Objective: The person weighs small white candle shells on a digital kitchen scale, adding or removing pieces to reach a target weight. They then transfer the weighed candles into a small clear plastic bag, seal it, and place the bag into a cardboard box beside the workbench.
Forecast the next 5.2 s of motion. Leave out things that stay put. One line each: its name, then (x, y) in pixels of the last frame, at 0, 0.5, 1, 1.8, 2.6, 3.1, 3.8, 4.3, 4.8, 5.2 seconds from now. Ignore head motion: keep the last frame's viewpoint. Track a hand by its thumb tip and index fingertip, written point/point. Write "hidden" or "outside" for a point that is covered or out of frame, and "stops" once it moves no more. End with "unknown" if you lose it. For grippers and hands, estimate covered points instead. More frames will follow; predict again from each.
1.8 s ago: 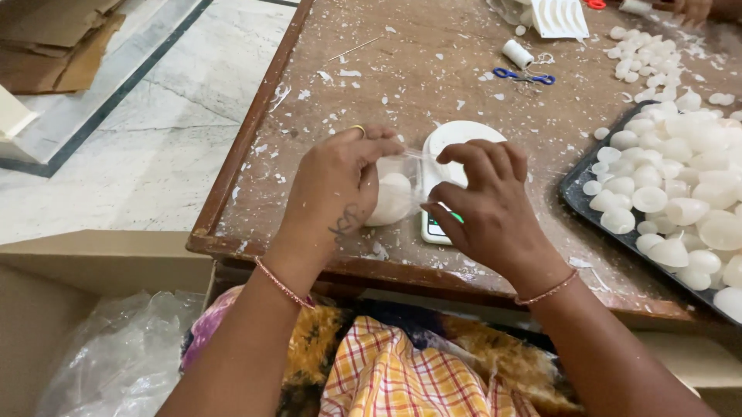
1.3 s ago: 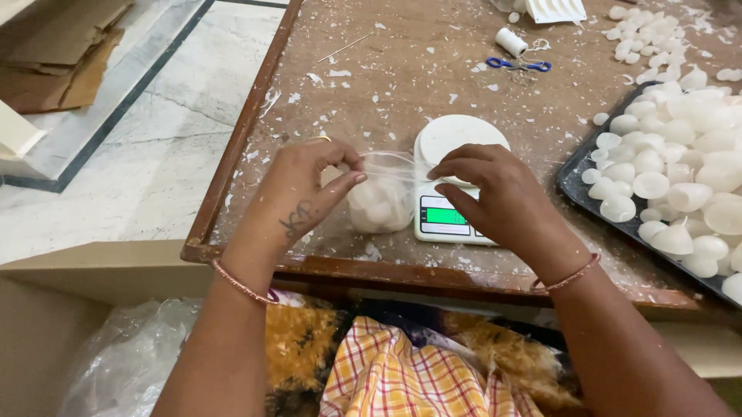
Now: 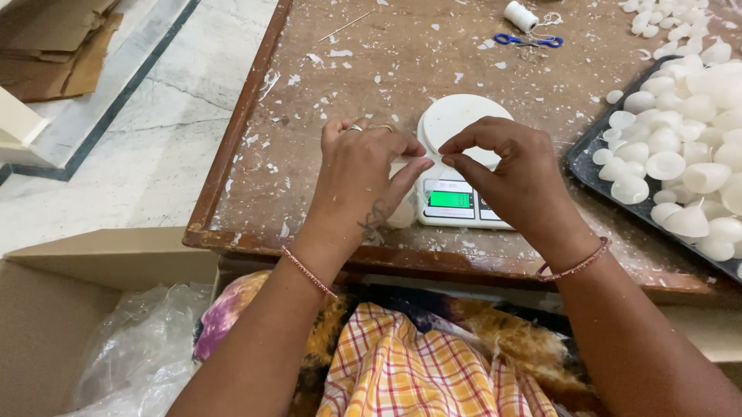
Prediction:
left hand: (425, 159)/(416, 159) (422, 161)/(417, 161) (424, 163)/(419, 163) (423, 161)/(417, 156) (408, 163)/(400, 156) (413, 169)/(406, 164) (415, 172)/(408, 169) (415, 173)/(408, 171) stops
right hand: (449, 159)/(449, 148) (444, 164)/(444, 151) (443, 165)/(443, 154) (443, 163)/(449, 159) (440, 161)/(446, 163) (431, 167)/(438, 165) (429, 171)/(442, 170) (427, 176)/(433, 173) stops

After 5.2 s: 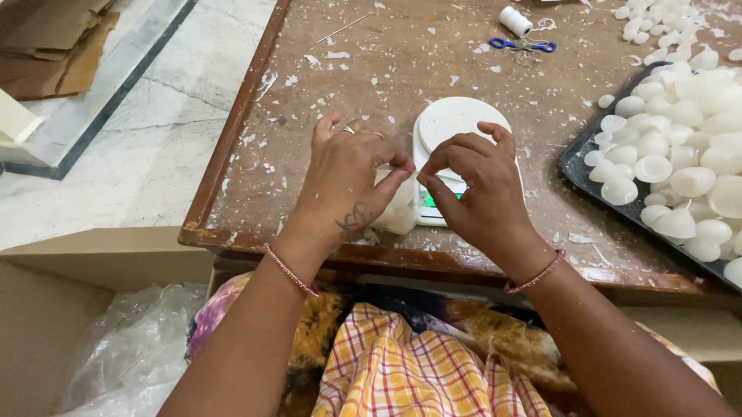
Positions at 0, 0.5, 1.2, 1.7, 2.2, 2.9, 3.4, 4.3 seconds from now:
clear plastic bag filled with candles: (399, 207) (401, 207) (396, 200) (399, 208) (401, 215) (399, 209) (399, 211) (552, 206)
left hand: (409, 175)/(407, 170) (411, 172)/(406, 168) (405, 168)/(399, 164) (402, 170)/(393, 167) (405, 182)/(397, 178) (392, 176)/(386, 174) (401, 176)/(394, 173) (509, 229)/(497, 158)
right hand: (423, 179)/(432, 175) (422, 176)/(435, 175) (428, 174)/(434, 175) (417, 173)/(428, 173) (418, 185)/(428, 183) (417, 182)/(426, 178) (416, 182)/(422, 177) (591, 169)/(575, 164)

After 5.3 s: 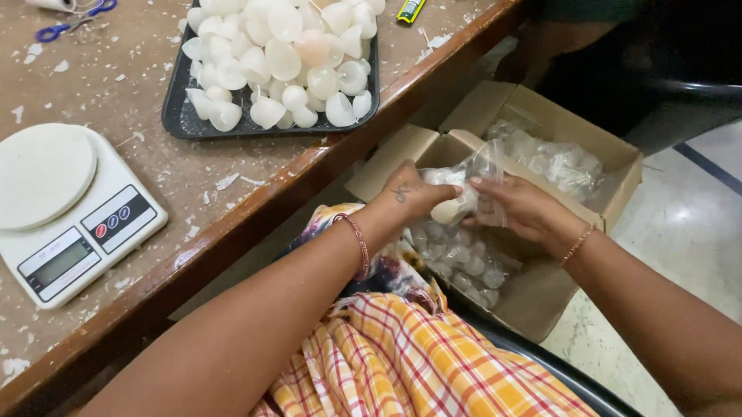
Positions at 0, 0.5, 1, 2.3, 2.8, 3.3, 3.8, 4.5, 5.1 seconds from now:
clear plastic bag filled with candles: (459, 191) (452, 249) hidden hidden hidden hidden hidden hidden hidden
small clear plastic bag: hidden hidden hidden outside outside (20, 297) outside outside outside
white candle shell: hidden hidden hidden hidden hidden hidden (261, 148) (241, 135) (18, 217)
left hand: (457, 188)/(428, 176) (302, 235)/(312, 201) outside outside outside outside/(0, 320) outside outside outside
right hand: (475, 181)/(465, 186) (453, 218)/(445, 215) (166, 325)/(144, 298) (71, 404)/outside (90, 280)/(93, 280) (90, 273)/(96, 261) (129, 162)/(92, 137) (261, 143)/(245, 121) (92, 193)/(55, 175)

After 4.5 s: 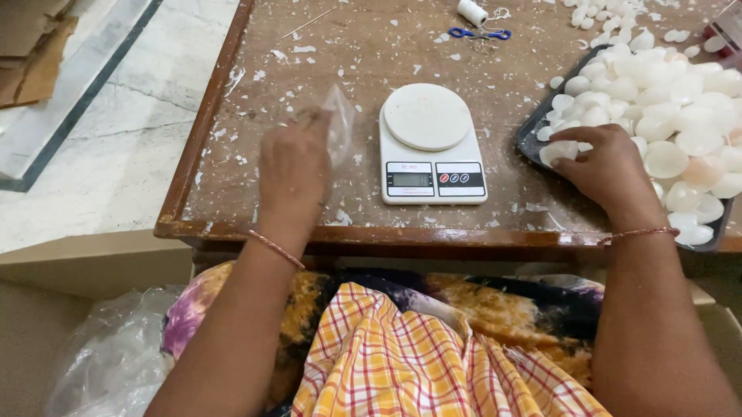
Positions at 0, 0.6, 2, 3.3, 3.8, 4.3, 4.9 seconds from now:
small clear plastic bag: (334, 130) (281, 142) (277, 142) (279, 143) stops
white candle shell: (558, 153) (422, 123) (413, 129) stops
white candle shell: hidden hidden hidden hidden (544, 127) (391, 111) (389, 111)
left hand: (309, 136)/(322, 117) (325, 165)/(329, 164) (307, 171)/(324, 148) (307, 167)/(327, 147) (307, 170)/(330, 150) (311, 170)/(331, 150) (312, 173)/(331, 151)
right hand: (558, 167)/(556, 142) (437, 131)/(430, 107) (555, 121)/(540, 116) (553, 127)/(554, 120) (535, 145)/(538, 121) (396, 120)/(394, 97) (561, 147)/(568, 132)

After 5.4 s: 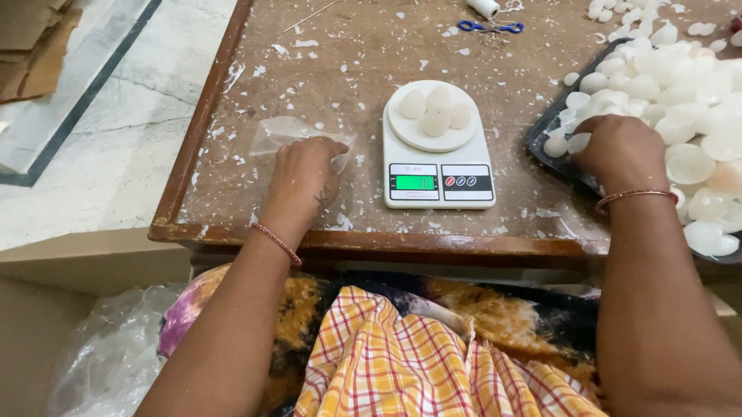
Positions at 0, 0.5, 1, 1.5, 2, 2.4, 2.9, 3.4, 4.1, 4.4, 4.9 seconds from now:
white candle shell: (579, 141) (552, 100) (460, 89) (456, 95) (464, 90) stops
small white candle shell: hidden hidden hidden hidden hidden hidden hidden hidden hidden (559, 118) (470, 119)
left hand: (329, 170)/(344, 149) (328, 168)/(342, 147) (327, 167)/(345, 146) (325, 168)/(345, 148) (331, 170)/(345, 151) (331, 167)/(345, 147) (322, 161)/(339, 135) stops
right hand: (579, 155)/(579, 134) (547, 114)/(563, 82) (470, 99)/(464, 79) (489, 91)/(476, 69) (724, 80)/(723, 74) (635, 74)/(622, 67) (572, 84)/(561, 81) (563, 127)/(577, 122) (549, 132)/(568, 115) (554, 125)/(568, 117) (469, 129)/(473, 112)

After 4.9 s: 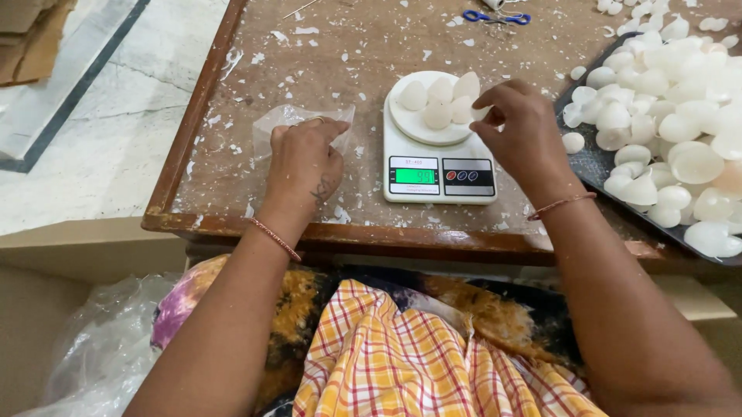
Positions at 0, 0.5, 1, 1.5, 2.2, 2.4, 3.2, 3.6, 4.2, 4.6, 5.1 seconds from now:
small clear plastic bag: (300, 122) (299, 120) (301, 122) (301, 121) (311, 120) (314, 122) (367, 130) (352, 137) (340, 126) (371, 139) (361, 141)
white candle shell: (436, 115) (436, 115) (436, 115) (436, 115) (436, 115) (436, 115) (436, 115) (436, 115) (451, 107) (380, 128) hidden
small white candle shell: (479, 114) (461, 127) (459, 127) (469, 123) stops
left hand: (327, 153)/(345, 127) (327, 152)/(346, 126) (328, 155)/(347, 130) (329, 153)/(347, 130) (342, 154)/(357, 131) (349, 155)/(361, 131) (354, 156)/(370, 117) (317, 133)/(339, 116) (342, 149)/(355, 118) (359, 155)/(368, 112) (338, 155)/(347, 109)
right hand: (475, 125)/(480, 108) (471, 124)/(466, 121) (462, 130)/(463, 119) (500, 98)/(506, 92) (551, 93)/(556, 90) (552, 93)/(558, 90) (406, 179)/(385, 157) (397, 185)/(376, 156) (447, 124)/(457, 93) (381, 154)/(388, 120) (489, 97)/(495, 83)

